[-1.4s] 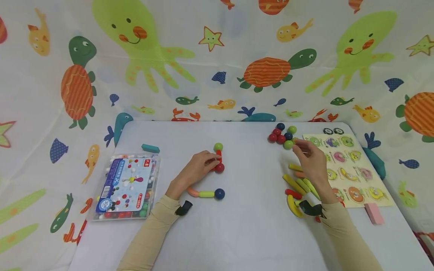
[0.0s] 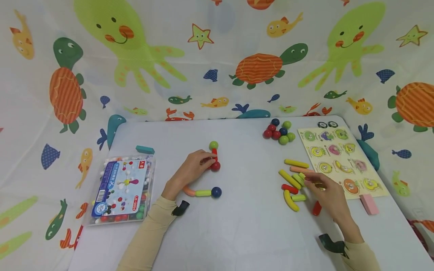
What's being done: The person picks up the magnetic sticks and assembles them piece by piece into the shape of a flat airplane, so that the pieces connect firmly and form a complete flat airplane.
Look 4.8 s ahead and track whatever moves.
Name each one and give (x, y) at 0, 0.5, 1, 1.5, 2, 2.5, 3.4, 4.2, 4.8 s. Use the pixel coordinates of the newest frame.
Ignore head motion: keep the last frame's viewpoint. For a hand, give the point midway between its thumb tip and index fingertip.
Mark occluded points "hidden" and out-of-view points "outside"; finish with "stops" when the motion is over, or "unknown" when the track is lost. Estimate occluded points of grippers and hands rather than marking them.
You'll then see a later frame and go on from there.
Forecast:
curved yellow magnetic stick: (290, 201) (290, 201) (287, 200) (283, 186) (248, 144) (227, 141) stops
left hand: (211, 161) (211, 162) (211, 161) (209, 159) (206, 150) (209, 145) stops
right hand: (303, 179) (291, 204) (286, 206) (281, 188) (249, 143) (228, 139) (223, 143) stops

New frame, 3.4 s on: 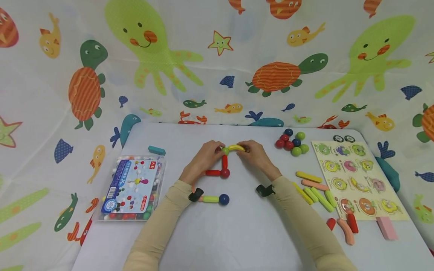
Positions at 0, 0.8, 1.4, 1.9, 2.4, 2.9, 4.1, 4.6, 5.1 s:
green magnetic ball: (296, 151) (296, 151) (296, 151) (296, 151) (297, 151) (297, 152) (247, 154) stops
left hand: (221, 151) (222, 151) (222, 151) (224, 147) (228, 146) stops
right hand: (234, 149) (234, 149) (236, 149) (257, 137) (293, 143) (294, 150) (243, 155) stops

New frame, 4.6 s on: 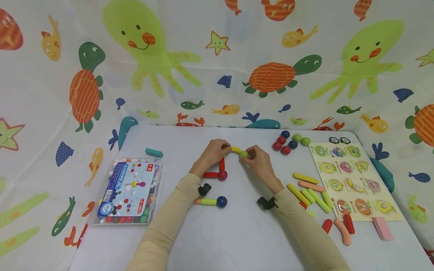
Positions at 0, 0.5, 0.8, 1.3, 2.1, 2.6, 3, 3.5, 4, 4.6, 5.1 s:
long yellow magnetic stick: (305, 178) (305, 178) (305, 178) (305, 178) (305, 178) (305, 178) (305, 168) (265, 160) (249, 168) (245, 168) (245, 168)
left hand: (227, 148) (227, 148) (227, 147) (221, 147) (212, 156) (215, 165) (217, 169) (220, 173) stops
right hand: (240, 155) (240, 153) (241, 153) (252, 151) (301, 175) (300, 177) (298, 169) (262, 158) (246, 165) (243, 165) (242, 165)

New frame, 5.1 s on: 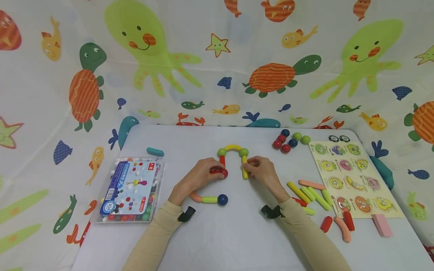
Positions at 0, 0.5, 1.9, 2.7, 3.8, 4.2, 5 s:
red magnetic ball: (285, 148) (285, 148) (286, 149) (265, 159) (253, 181) (249, 181) (248, 182)
left hand: (220, 175) (220, 175) (221, 174) (240, 168) (244, 169) (244, 169) (240, 166)
right hand: (242, 164) (272, 142) (282, 147) (261, 158) (248, 181) stops

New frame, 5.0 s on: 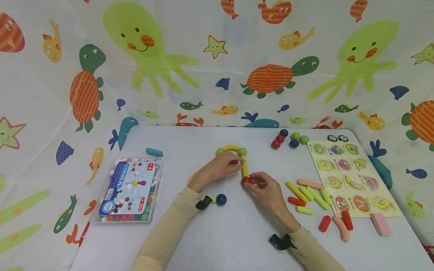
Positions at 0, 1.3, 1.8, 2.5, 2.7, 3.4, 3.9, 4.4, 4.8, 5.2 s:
short red magnetic stick: (296, 201) (297, 201) (296, 200) (273, 176) (259, 169) (234, 171) stops
left hand: (239, 166) (219, 174) (219, 174) (219, 174) (219, 174) (219, 174) (219, 174) (220, 173) (225, 174) (225, 176)
right hand: (244, 181) (291, 202) (289, 202) (266, 178) (252, 171) (226, 174) (225, 176) (229, 173) (240, 182) (241, 182)

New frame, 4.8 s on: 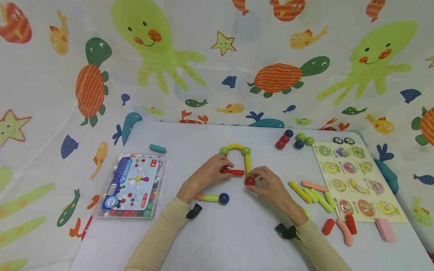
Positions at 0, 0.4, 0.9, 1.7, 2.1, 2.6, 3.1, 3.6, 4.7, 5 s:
green magnetic ball: (224, 151) (224, 151) (223, 151) (223, 151) (223, 151) (223, 151) (222, 152) (221, 146) (218, 134) (218, 134)
curved yellow magnetic stick: (235, 147) (235, 147) (233, 144) (233, 143) (232, 143) (232, 143) (231, 143) (230, 139) (227, 127) (227, 127)
green magnetic ball: (245, 151) (245, 151) (245, 146) (243, 144) (243, 144) (243, 145) (243, 145) (241, 140) (237, 129) (237, 129)
long yellow magnetic stick: (248, 165) (248, 165) (247, 160) (246, 158) (246, 158) (246, 158) (245, 158) (243, 153) (240, 141) (240, 141)
red magnetic ball: (250, 181) (251, 180) (250, 175) (249, 173) (249, 173) (248, 173) (247, 173) (244, 168) (241, 153) (241, 153)
short red magnetic stick: (236, 172) (236, 172) (237, 173) (237, 173) (237, 173) (236, 173) (235, 173) (233, 167) (230, 153) (230, 153)
magnetic assembly of red, pink and lime sticks with red and blue balls: (208, 185) (208, 185) (208, 186) (208, 186) (208, 186) (209, 185) (208, 186) (206, 178) (204, 163) (204, 164)
left hand: (229, 173) (229, 175) (229, 175) (229, 175) (229, 175) (223, 174) (210, 196) (205, 193) (208, 176) (209, 176)
right hand: (244, 182) (244, 182) (244, 177) (243, 174) (243, 174) (244, 175) (243, 176) (240, 170) (257, 153) (289, 164)

